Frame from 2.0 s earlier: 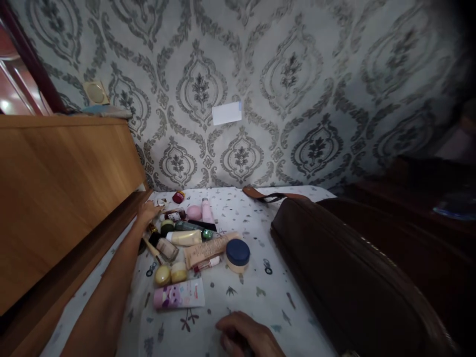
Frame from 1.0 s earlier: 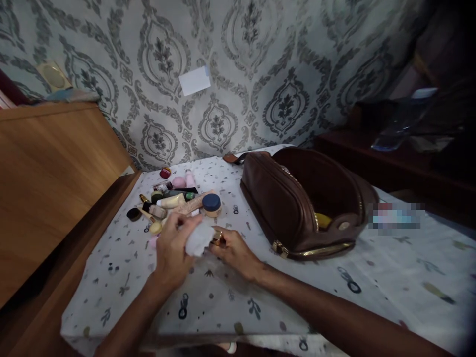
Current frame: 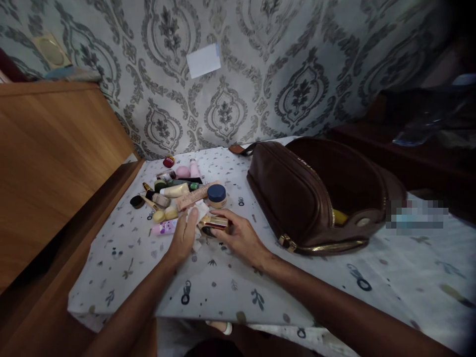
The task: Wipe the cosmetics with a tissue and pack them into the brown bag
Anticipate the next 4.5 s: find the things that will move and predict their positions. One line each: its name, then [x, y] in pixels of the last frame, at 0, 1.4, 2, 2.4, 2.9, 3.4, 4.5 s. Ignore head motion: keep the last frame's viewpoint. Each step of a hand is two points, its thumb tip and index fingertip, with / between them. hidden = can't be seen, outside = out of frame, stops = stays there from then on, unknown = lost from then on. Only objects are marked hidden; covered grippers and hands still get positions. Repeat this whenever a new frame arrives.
gold square compact with black round label: [216, 225] [221, 226] [226, 213] [220, 217] [231, 212] [223, 220] [228, 229]
white tissue: [199, 211] [202, 222] [201, 223] [198, 215] [211, 227] [201, 222] [224, 234]
left hand: [195, 207]/[207, 208] [204, 218]/[205, 215] [206, 214]/[206, 212] [200, 213]/[199, 208] [211, 229]/[216, 222] [199, 223]/[204, 216] [214, 238]/[228, 228]
right hand: [212, 229]/[208, 214] [226, 243]/[223, 203] [227, 222]/[231, 205] [228, 220]/[226, 209] [230, 215]/[231, 207] [227, 220]/[232, 218] [229, 226]/[216, 230]

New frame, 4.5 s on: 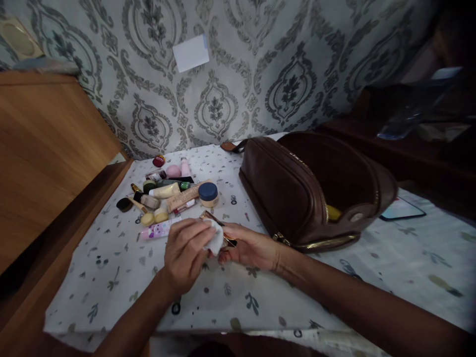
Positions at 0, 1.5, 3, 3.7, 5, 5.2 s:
gold square compact with black round label: [219, 231] [213, 231] [211, 240] stops
white tissue: [214, 237] [201, 223] [194, 231] [197, 250] [203, 253] [220, 255]
left hand: [204, 242]/[218, 230] [193, 226]/[204, 211] [191, 228]/[200, 224] [189, 249]/[202, 243] [196, 256]/[209, 252] [212, 255]/[225, 251]
right hand: [219, 228]/[207, 232] [222, 233]/[207, 231] [213, 256]/[202, 214] [219, 265]/[206, 211] [218, 262]/[210, 204] [220, 259]/[210, 203]

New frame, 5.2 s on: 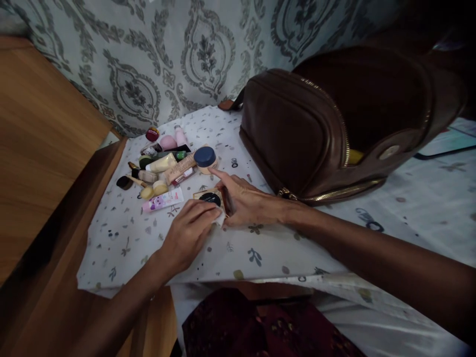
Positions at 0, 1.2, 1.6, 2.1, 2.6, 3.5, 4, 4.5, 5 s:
gold square compact with black round label: [210, 202] [210, 206] [206, 204] [210, 195] [207, 187] [215, 196] [212, 200] [214, 194] [209, 198]
white tissue: [220, 217] [197, 215] [187, 211] [204, 204] [193, 186] [210, 208] [207, 182] [222, 204] [194, 202]
left hand: [212, 218]/[225, 213] [197, 201]/[206, 189] [185, 214]/[194, 197] [196, 213]/[211, 192] [184, 200]/[200, 175] [202, 214]/[212, 201] [197, 189]/[209, 183] [216, 206]/[229, 203] [187, 204]/[198, 195]
right hand: [222, 222]/[206, 167] [222, 224]/[206, 169] [216, 221]/[200, 182] [209, 212]/[203, 182] [209, 193]/[206, 174] [214, 218]/[213, 192] [218, 215]/[209, 167] [216, 214]/[213, 158] [211, 213]/[209, 165]

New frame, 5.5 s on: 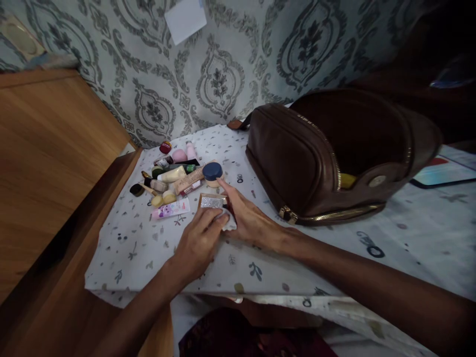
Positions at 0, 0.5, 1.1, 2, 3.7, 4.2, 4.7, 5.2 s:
gold square compact with black round label: [213, 207] [215, 206] [213, 210] [216, 209] [304, 151] [407, 77] [320, 102] [307, 119]
white tissue: [228, 223] [227, 224] [202, 226] [213, 193] hidden [311, 193] [310, 217] [308, 236]
left hand: [217, 225]/[232, 217] [213, 225]/[232, 217] [192, 233]/[207, 220] [207, 205]/[220, 195] unknown
right hand: [220, 228]/[215, 177] [220, 227]/[217, 176] [222, 226]/[211, 191] [223, 226]/[215, 180] [385, 139]/[316, 154] [462, 50]/[446, 93] [333, 108]/[325, 108] [322, 128]/[314, 117]

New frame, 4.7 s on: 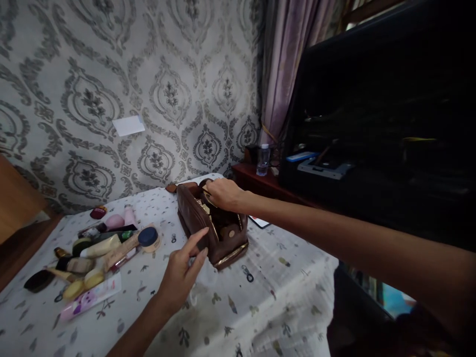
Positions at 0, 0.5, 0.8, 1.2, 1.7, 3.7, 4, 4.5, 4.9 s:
white tissue: [201, 265] [206, 279] [208, 281] stops
left hand: [205, 248]/[206, 229] [205, 252]/[208, 230] [205, 255]/[204, 228] [205, 256]/[206, 230] [205, 257]/[207, 230] [204, 261]/[203, 233] stops
right hand: [211, 194]/[209, 191] [213, 201]/[209, 193] [214, 205]/[212, 202] [215, 207]/[213, 205] [205, 201]/[205, 197] [214, 207]/[209, 207] [209, 210]/[202, 209] unknown

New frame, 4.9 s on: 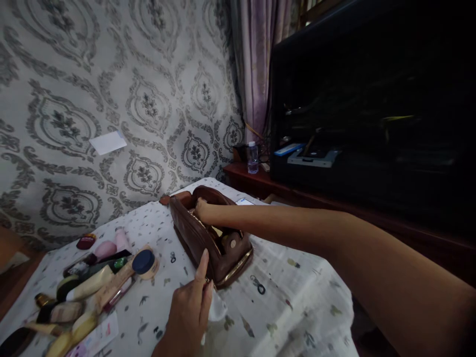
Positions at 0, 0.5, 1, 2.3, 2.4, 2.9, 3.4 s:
white tissue: [217, 307] [218, 307] hidden hidden hidden [141, 326] hidden
left hand: [207, 283]/[203, 251] [209, 284]/[204, 252] [211, 291]/[206, 258] [221, 324]/[234, 316] [218, 329]/[227, 319] [135, 335]/[140, 330] [113, 297]/[116, 290]

